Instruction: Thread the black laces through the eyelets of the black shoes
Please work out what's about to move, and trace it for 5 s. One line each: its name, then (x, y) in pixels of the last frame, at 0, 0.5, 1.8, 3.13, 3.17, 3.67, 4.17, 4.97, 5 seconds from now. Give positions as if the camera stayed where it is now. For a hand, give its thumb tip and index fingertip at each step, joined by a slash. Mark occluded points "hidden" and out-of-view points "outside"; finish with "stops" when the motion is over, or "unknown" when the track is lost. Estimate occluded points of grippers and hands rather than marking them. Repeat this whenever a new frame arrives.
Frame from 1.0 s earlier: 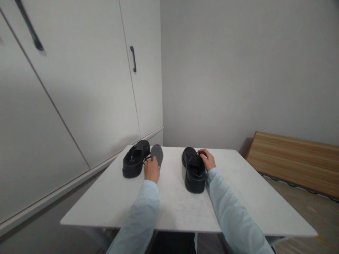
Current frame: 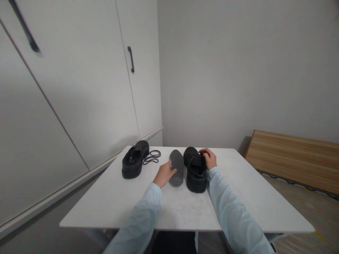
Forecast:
gray insole: (176, 168) (178, 171) (179, 171) (179, 171) (179, 171) (179, 171) (175, 166) (170, 158) (170, 158)
black shoelace: (152, 157) (152, 157) (155, 154) (169, 161) (169, 161) (169, 164) stops
left hand: (176, 170)/(176, 163) (177, 171)/(177, 167) (160, 160)/(159, 157) (169, 170)/(172, 169) (169, 170)/(172, 169) (163, 152)/(164, 151) unknown
right hand: (204, 154)/(200, 152) (204, 154)/(200, 153) (203, 154)/(198, 153) (203, 154)/(198, 154) (203, 154)/(198, 154) (203, 154)/(198, 153) (203, 154)/(198, 153) (197, 154)/(193, 155) (196, 155)/(193, 156)

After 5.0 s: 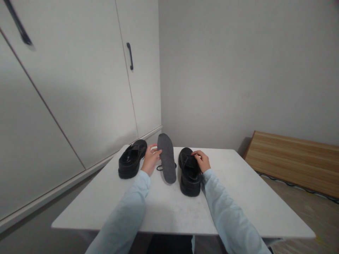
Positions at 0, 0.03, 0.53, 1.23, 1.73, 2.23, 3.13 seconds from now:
black leather shoe: (190, 172) (190, 172) (191, 175) (187, 179) (184, 177) (184, 183) (188, 185)
gray insole: (167, 159) (167, 159) (181, 175) (172, 189) (169, 189) (168, 191) (174, 200)
left hand: (162, 150)/(158, 145) (162, 150)/(158, 144) (174, 164)/(170, 145) (177, 158)/(175, 159) (174, 156)/(169, 151) (180, 162)/(184, 165) (187, 168)/(188, 170)
right hand: (195, 155)/(192, 156) (195, 155)/(191, 156) (184, 166)/(183, 158) (183, 167)/(182, 160) (182, 160)/(184, 161) (184, 158)/(183, 160) (185, 157)/(185, 160)

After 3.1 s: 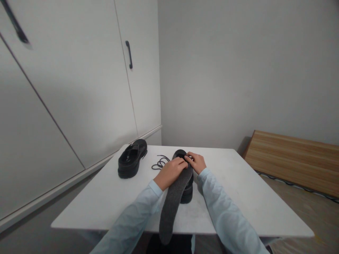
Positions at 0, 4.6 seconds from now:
black leather shoe: (188, 185) (183, 180)

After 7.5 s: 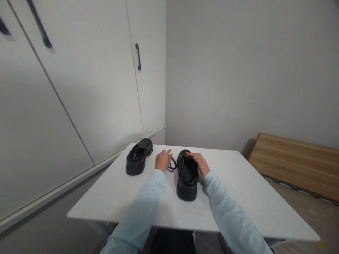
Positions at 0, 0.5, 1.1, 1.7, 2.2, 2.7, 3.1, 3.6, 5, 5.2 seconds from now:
black shoelace: (172, 164) (170, 167) (169, 168) (171, 168) (173, 170) stops
left hand: (171, 154)/(171, 150) (170, 157)/(167, 158) (163, 158)/(160, 154) (170, 155)/(173, 153) (176, 157)/(177, 156) (176, 156)/(177, 156) (176, 156)/(177, 156) (176, 156)/(177, 156) (180, 156)/(181, 157) (181, 154)/(184, 152)
right hand: (194, 157)/(186, 155) (189, 162)/(182, 158) (186, 163)/(184, 164) (186, 162)/(182, 161) (187, 161)/(182, 160) (187, 161)/(182, 160) (187, 162)/(183, 157) (187, 162)/(183, 157) (186, 158)/(185, 157) (187, 157)/(185, 156)

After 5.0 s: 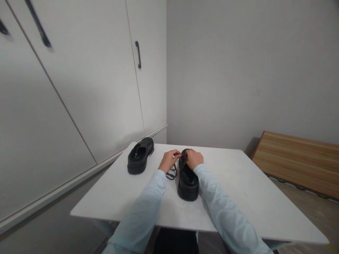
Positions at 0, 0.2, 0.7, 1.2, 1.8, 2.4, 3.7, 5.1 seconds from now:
black shoelace: (172, 171) (171, 171) (170, 173) (194, 151) (170, 169) (167, 165) (169, 165) (173, 166)
left hand: (181, 155)/(182, 156) (182, 153)/(184, 151) (188, 166)/(188, 151) (187, 164)/(189, 154) (189, 156)/(190, 155) (191, 158)/(191, 156) (194, 157)/(195, 156) (162, 165)/(165, 163)
right hand: (187, 158)/(186, 156) (188, 156)/(186, 155) (195, 148)/(197, 149) (207, 145)/(210, 147) (189, 154)/(190, 155) (195, 157)/(193, 151) (197, 155)/(198, 158) (210, 146)/(212, 149)

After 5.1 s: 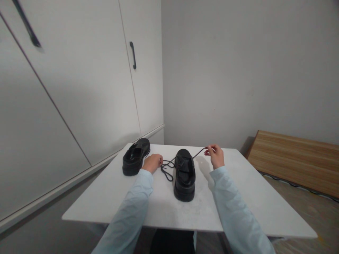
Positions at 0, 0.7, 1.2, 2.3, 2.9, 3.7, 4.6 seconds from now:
black shoelace: (171, 167) (171, 166) (170, 166) (173, 174) (173, 173) (176, 155) (188, 132)
left hand: (159, 166)/(162, 164) (161, 164)/(162, 164) (174, 152)/(174, 151) (186, 159)/(185, 156) (184, 156)/(184, 154) (190, 141)/(189, 140) (194, 108)/(193, 107)
right hand: (207, 145)/(209, 148) (213, 143)/(213, 145) (195, 149)/(196, 152) (187, 154)/(188, 157) (186, 166)/(187, 150) stops

